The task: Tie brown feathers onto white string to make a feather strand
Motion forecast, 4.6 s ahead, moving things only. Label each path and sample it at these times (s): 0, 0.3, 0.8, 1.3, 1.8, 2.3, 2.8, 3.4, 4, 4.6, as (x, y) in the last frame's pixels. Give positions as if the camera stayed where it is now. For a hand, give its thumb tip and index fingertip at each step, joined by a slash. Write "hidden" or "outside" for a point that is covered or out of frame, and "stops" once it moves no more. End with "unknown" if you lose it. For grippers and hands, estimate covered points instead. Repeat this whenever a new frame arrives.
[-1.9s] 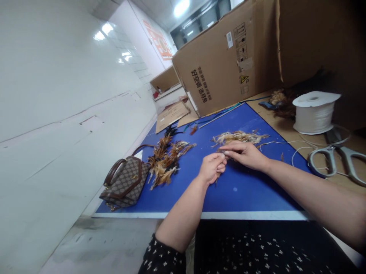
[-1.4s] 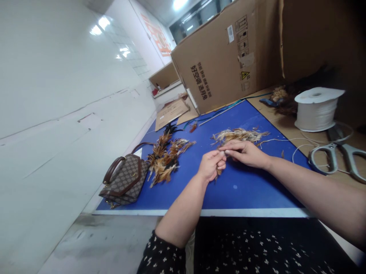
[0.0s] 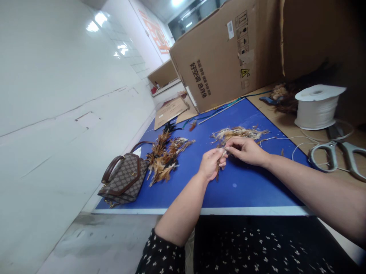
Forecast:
small bunch of brown feathers: (221, 161) (220, 161) (221, 161) (222, 160) (220, 161) (215, 153) (215, 154) (221, 155) (208, 154) (218, 155)
left hand: (225, 149)/(225, 156) (226, 149)/(223, 154) (226, 150)/(225, 155) (226, 148)/(225, 154) (226, 149)/(225, 154) (215, 144)/(217, 147) (214, 143)/(214, 145) (221, 145)/(221, 144) (203, 140)/(206, 142) (217, 144)/(220, 146)
right hand: (225, 149)/(226, 152) (225, 147)/(225, 150) (225, 148)/(225, 150) (225, 148)/(221, 147) (225, 148)/(224, 150) (226, 151)/(225, 152) (224, 148)/(227, 151) (221, 148)/(226, 151) (230, 152)/(234, 154) (223, 149)/(225, 149)

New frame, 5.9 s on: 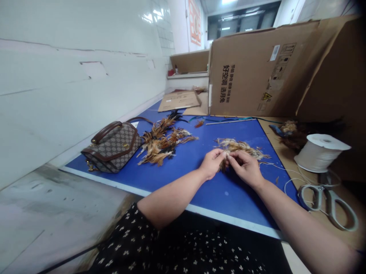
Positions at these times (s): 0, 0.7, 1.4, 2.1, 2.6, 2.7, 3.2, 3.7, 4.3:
small bunch of brown feathers: (225, 161) (226, 162) (219, 158) (222, 166) (221, 170) (220, 171) (220, 167) (218, 160) (224, 158)
left hand: (229, 152)/(226, 156) (232, 155)/(232, 156) (223, 148)/(224, 150) (233, 159)/(229, 165) (234, 163)/(228, 168) (235, 164)/(229, 169) (232, 157)/(228, 162) (226, 149)/(224, 154) (228, 152)/(227, 153)

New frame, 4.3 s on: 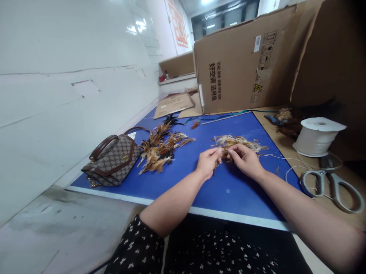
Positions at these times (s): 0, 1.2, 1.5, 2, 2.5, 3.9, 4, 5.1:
right hand: (229, 150)/(229, 153) (225, 151)/(228, 153) (225, 151)/(228, 153) (224, 153)/(227, 155) (224, 153)/(227, 158) (226, 152)/(222, 147) (226, 152)/(222, 147) (226, 152)/(227, 153)

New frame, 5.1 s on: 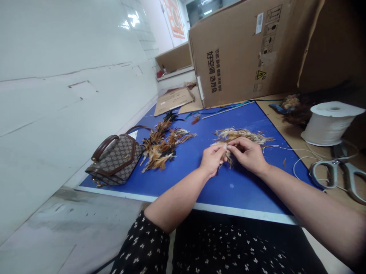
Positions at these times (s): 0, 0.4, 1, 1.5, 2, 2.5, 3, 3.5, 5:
small bunch of brown feathers: (225, 155) (226, 155) (224, 158) (226, 155) (214, 149) (229, 158) (200, 140) (208, 149) (212, 154)
white string: (284, 148) (284, 148) (284, 148) (284, 148) (284, 148) (284, 148) (284, 148) (284, 148) (274, 146)
left hand: (230, 145)/(230, 148) (230, 146)/(229, 152) (234, 152)/(230, 160) (229, 147)/(228, 154) (214, 137)/(213, 139) (229, 145)/(227, 149) (193, 129)/(193, 133) (206, 134)/(205, 138) (216, 140)/(217, 144)
right hand: (228, 146)/(229, 147) (229, 146)/(228, 146) (231, 147)/(231, 153) (230, 148)/(223, 145) (233, 144)/(227, 135) (226, 152)/(229, 161) (233, 149)/(229, 146) (234, 149)/(228, 137) (292, 134)/(292, 137)

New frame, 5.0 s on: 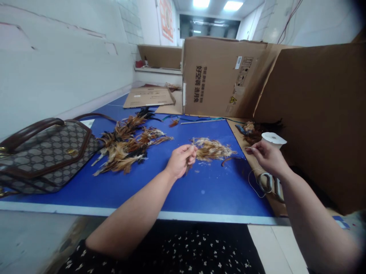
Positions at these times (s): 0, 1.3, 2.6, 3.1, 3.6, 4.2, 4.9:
small bunch of brown feathers: (189, 160) (199, 181) (202, 192) (206, 193) (201, 186) (190, 165) (188, 161)
white string: (237, 158) (231, 175) (222, 173) (220, 170) (222, 170) (242, 156) (235, 166)
large grey-handled scissors: (273, 183) (274, 170) (279, 181) stops
left hand: (196, 147)/(195, 151) (211, 172)/(211, 181) (216, 189)/(213, 197) (218, 192)/(215, 201) (215, 179)/(213, 190) (199, 155)/(200, 161) (193, 149)/(193, 152)
right hand: (250, 150)/(249, 153) (261, 179)/(258, 180) (225, 152)/(228, 145) (221, 141)/(224, 137) (224, 136)/(209, 141) (293, 152)/(303, 162) (277, 161)/(279, 165)

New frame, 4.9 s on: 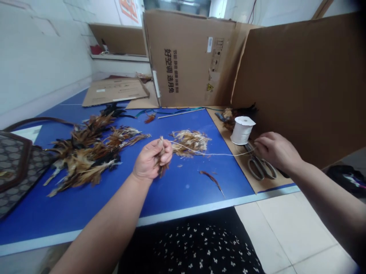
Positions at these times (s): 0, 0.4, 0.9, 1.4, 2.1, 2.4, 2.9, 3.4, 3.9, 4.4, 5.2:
small bunch of brown feathers: (162, 158) (165, 159) (171, 155) (175, 158) (168, 152) (164, 150) (162, 149) (161, 150) (162, 149) (176, 160) (175, 159)
white string: (214, 155) (201, 160) (219, 157) (217, 156) (207, 154) (214, 146) (204, 154) (200, 154) (203, 152) (217, 152) (221, 151)
long dark brown feather: (212, 180) (213, 179) (177, 152) hidden hidden hidden hidden hidden hidden hidden hidden
left hand: (166, 144)/(168, 147) (169, 141)/(172, 147) (172, 140)/(175, 144) (180, 145)/(180, 148) (168, 138)/(170, 142) (162, 135)/(164, 140) (160, 133)/(162, 137) (161, 133)/(164, 139) (161, 134)/(164, 139) (181, 148)/(182, 154) (180, 144)/(180, 149)
right hand: (253, 143)/(255, 146) (219, 187)/(213, 193) (179, 147)/(182, 150) (176, 147)/(179, 153) (214, 183)/(222, 161) (188, 157)/(193, 145) (197, 212)/(181, 191) (182, 178)/(172, 167) (172, 171)/(175, 176) (189, 146)/(180, 145) (187, 150)/(189, 156)

